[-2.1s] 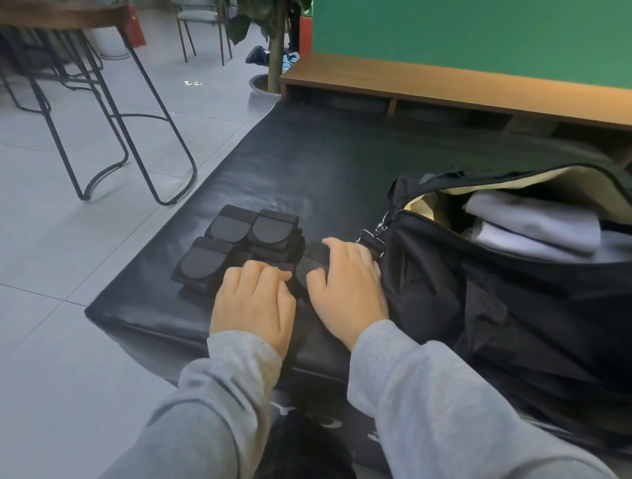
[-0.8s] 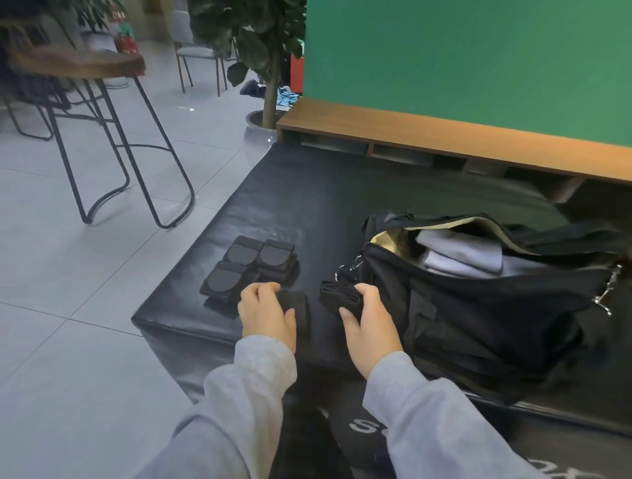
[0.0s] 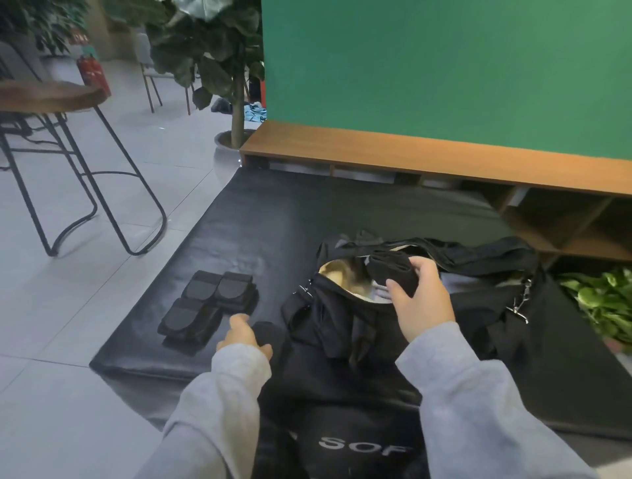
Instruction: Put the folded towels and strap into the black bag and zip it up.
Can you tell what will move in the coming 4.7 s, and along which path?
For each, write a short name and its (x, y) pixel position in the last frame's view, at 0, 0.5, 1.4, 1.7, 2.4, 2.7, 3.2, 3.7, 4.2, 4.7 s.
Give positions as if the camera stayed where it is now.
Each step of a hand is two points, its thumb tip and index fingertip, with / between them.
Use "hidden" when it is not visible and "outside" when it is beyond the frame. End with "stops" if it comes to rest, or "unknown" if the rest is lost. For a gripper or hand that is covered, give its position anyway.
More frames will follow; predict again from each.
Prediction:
folded black strap: (391, 272) (401, 274) (410, 281) (413, 257) (414, 230) (414, 233) (378, 269) (359, 282) hidden hidden
folded black strap: (267, 337) (283, 290) (368, 291) (366, 294) (362, 294) (364, 272) hidden hidden hidden hidden
left hand: (264, 346)/(242, 320) (286, 301)/(283, 278) (358, 293)/(378, 273) (352, 293)/(379, 282) (355, 291)/(362, 276) (362, 278)/(366, 264) (341, 276)/(338, 239) (343, 284)/(345, 241) (259, 299)/(276, 286) (201, 339)/(171, 303)
right hand: (389, 278)/(397, 261) (408, 283)/(417, 267) (415, 285)/(425, 277) (417, 267)/(427, 261) (415, 237)/(429, 230) (416, 238)/(430, 231) (381, 274)/(388, 264) (374, 284)/(369, 266) (321, 290)/(316, 282) (261, 349)/(261, 330)

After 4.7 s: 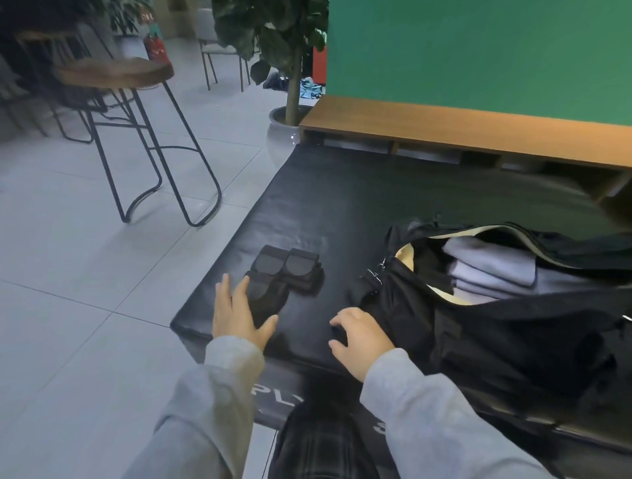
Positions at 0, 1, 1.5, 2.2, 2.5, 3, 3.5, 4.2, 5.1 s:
folded black strap: (263, 293) (268, 299) (271, 298) (285, 308) (312, 301) (386, 258) (428, 241) (449, 272) (443, 286)
folded black strap: (302, 268) (297, 265) (305, 276) (335, 310) (363, 295) (446, 272) (527, 258) (519, 272) (493, 279)
left hand: (271, 313)/(242, 275) (267, 321)/(261, 304) (262, 304)/(269, 305) (282, 317)/(275, 293) (301, 307)/(305, 289) (380, 262)/(384, 243) (427, 244)/(428, 235) (429, 269)/(437, 257) (430, 282)/(435, 281)
right hand: (330, 330)/(328, 311) (300, 254)/(309, 237) (300, 278)/(313, 264) (346, 312)/(351, 293) (364, 301)/(374, 281) (448, 280)/(460, 259) (524, 265)/(545, 247) (522, 280)/(537, 260) (504, 285)/(505, 262)

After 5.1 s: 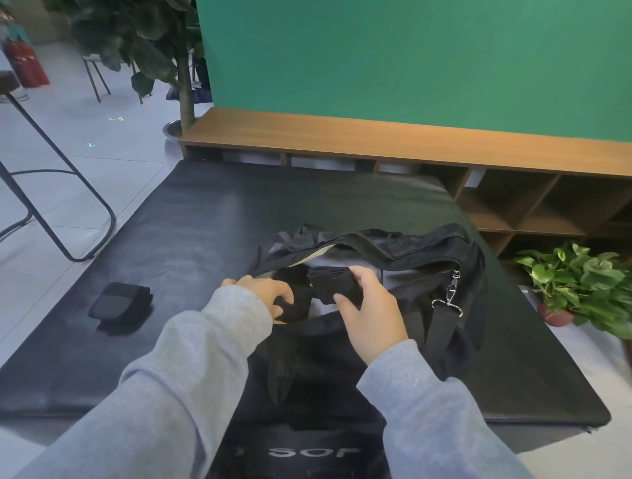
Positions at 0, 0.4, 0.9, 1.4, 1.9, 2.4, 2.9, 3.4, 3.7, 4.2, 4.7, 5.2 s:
folded black strap: (334, 285) (324, 288) (289, 304) (292, 300) hidden hidden hidden hidden hidden hidden hidden hidden
folded black strap: (121, 304) (121, 304) (121, 304) (121, 304) (121, 304) (121, 304) (121, 304) (132, 302) (137, 305) (163, 334) (223, 342) (271, 314)
left hand: (279, 298)/(289, 295) (266, 303)/(259, 286) (243, 305)/(253, 269) (251, 307)/(268, 264) (258, 306)/(258, 262) (195, 346)/(174, 301) (146, 350)/(115, 301) (154, 312)/(131, 281) (143, 313)/(139, 288) (164, 353)/(169, 318) (228, 364)/(216, 320) (276, 343)/(259, 287)
right hand: (337, 291)/(339, 268) (326, 292)/(333, 274) (290, 310)/(292, 291) (305, 300)/(302, 287) (298, 305)/(293, 296) (253, 320)/(237, 316) (257, 357)/(249, 321) (257, 362)/(257, 324) (258, 361)/(255, 323) (257, 360)/(250, 327) (230, 338)/(249, 320) (270, 319)/(273, 320)

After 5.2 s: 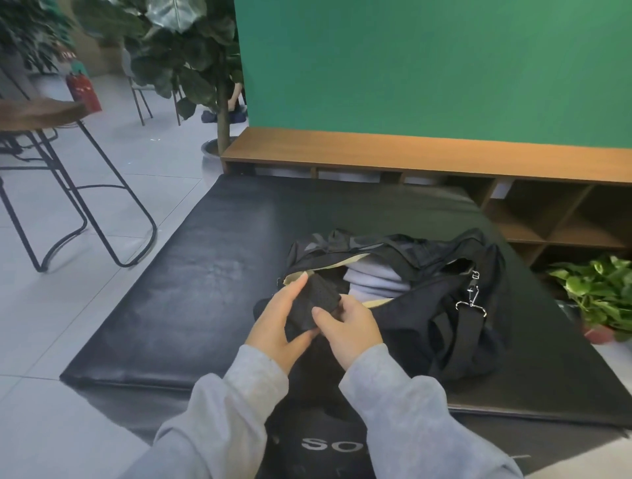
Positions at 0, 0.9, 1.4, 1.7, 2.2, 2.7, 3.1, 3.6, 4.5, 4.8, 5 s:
folded black strap: (314, 302) (371, 272) (324, 294) (323, 301) (324, 303) hidden hidden hidden hidden hidden hidden
black duffel bag: (390, 311) (380, 318) (383, 317) (383, 318) (382, 316) (383, 320) (376, 325) (382, 321) (369, 278) (370, 304) (377, 315)
left hand: (318, 328)/(306, 276) (315, 315)/(319, 301) (310, 340)/(316, 326) (307, 357)/(315, 335) (311, 340)/(316, 335) (314, 335)/(317, 326) (327, 286)/(320, 273) (306, 283)/(306, 258) (260, 208)/(267, 179) (269, 238)/(277, 210) (303, 243)/(293, 225)
right hand: (312, 307)/(315, 309) (368, 281)/(378, 260) (330, 307)/(325, 291) (320, 318)/(325, 299) (333, 315)/(338, 309) (356, 308)/(349, 291) (440, 293)/(431, 286) (469, 292)/(454, 280) (507, 242)/(496, 212) (496, 267)/(485, 258) (489, 277)/(477, 256)

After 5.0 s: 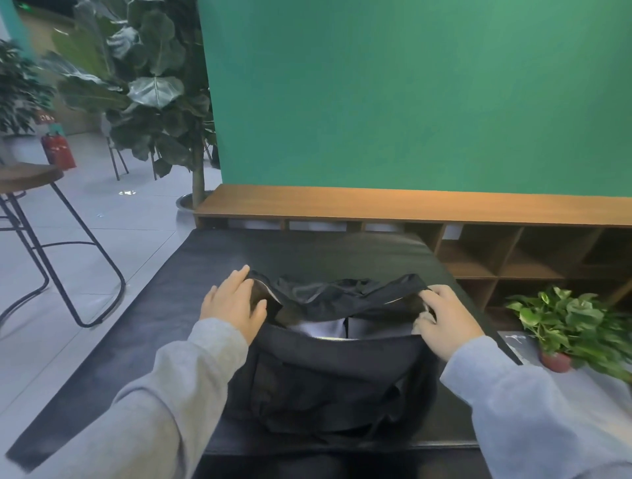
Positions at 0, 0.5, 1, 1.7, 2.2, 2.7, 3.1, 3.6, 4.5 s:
black duffel bag: (336, 358) (322, 360) (324, 361) (327, 360) (329, 360) (328, 364) (329, 361) (324, 361) (319, 374)
left hand: (261, 295)/(253, 278) (404, 354)/(397, 343) (414, 362)/(416, 342) (427, 361)/(435, 335) (417, 339)/(422, 337) (410, 331)/(414, 339) (325, 315)/(329, 323) (310, 317)/(315, 325) (202, 320)/(200, 313)
right hand: (424, 315)/(414, 297) (409, 336)/(406, 327) (425, 346)/(424, 333) (440, 327)/(435, 345) (441, 338)/(435, 339) (413, 349)/(402, 342) (433, 349)/(422, 331) (333, 320)/(330, 315) (360, 331)/(363, 337)

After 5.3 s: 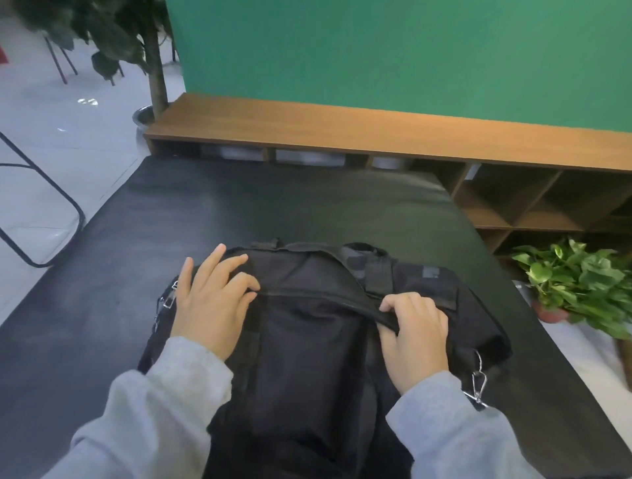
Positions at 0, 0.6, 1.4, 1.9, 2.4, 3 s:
black duffel bag: (321, 346) (325, 286) (294, 207) (259, 168) (273, 140) (278, 92)
left hand: (247, 299)/(251, 292) (317, 269)/(307, 242) (242, 168)/(243, 169) (205, 135)/(210, 140) (220, 102)/(225, 109) (226, 38)/(230, 44)
right hand: (380, 337)/(378, 316) (363, 241)/(365, 238) (364, 150)/(361, 157) (333, 122)/(323, 130) (335, 92)/(335, 99) (332, 52)/(331, 57)

